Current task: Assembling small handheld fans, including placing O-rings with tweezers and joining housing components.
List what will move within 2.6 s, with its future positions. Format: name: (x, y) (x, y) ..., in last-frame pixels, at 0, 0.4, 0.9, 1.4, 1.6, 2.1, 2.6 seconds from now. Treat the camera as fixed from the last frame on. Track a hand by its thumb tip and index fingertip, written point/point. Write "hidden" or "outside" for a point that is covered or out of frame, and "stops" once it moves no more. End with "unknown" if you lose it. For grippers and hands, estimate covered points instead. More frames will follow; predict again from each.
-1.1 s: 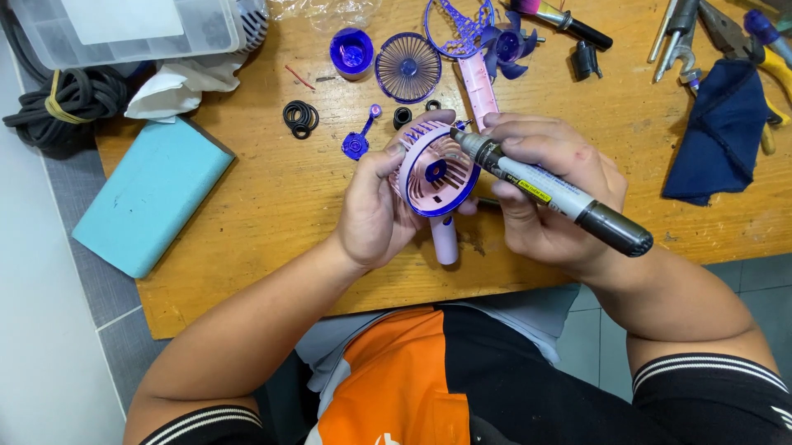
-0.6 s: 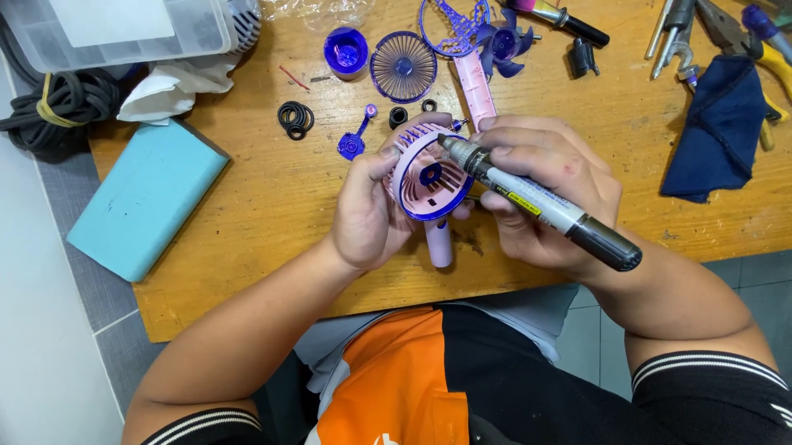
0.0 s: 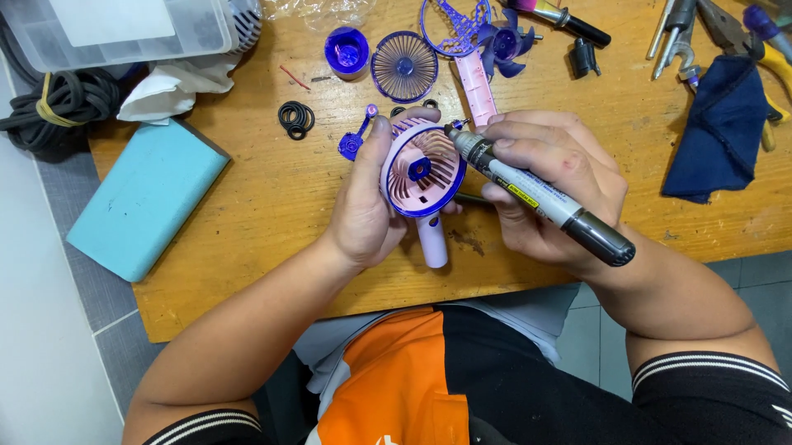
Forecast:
pink and purple fan housing: (423, 174) (424, 177) (422, 177) (410, 167) (408, 164) (410, 168) (360, 149)
black and gray marker: (540, 195) (542, 199) (551, 199) (554, 197) (557, 196) (561, 194) (697, 156)
left hand: (378, 119)/(437, 117) (385, 125)/(438, 120) (382, 126)/(432, 118) (358, 119)/(415, 107) (357, 120)/(410, 103) (353, 121)/(410, 105) (289, 105)/(369, 83)
right hand: (483, 192)/(495, 151) (488, 195)/(499, 152) (492, 194)/(506, 153) (494, 191)/(508, 150) (493, 192)/(509, 151) (493, 192)/(513, 153) (672, 169)/(700, 107)

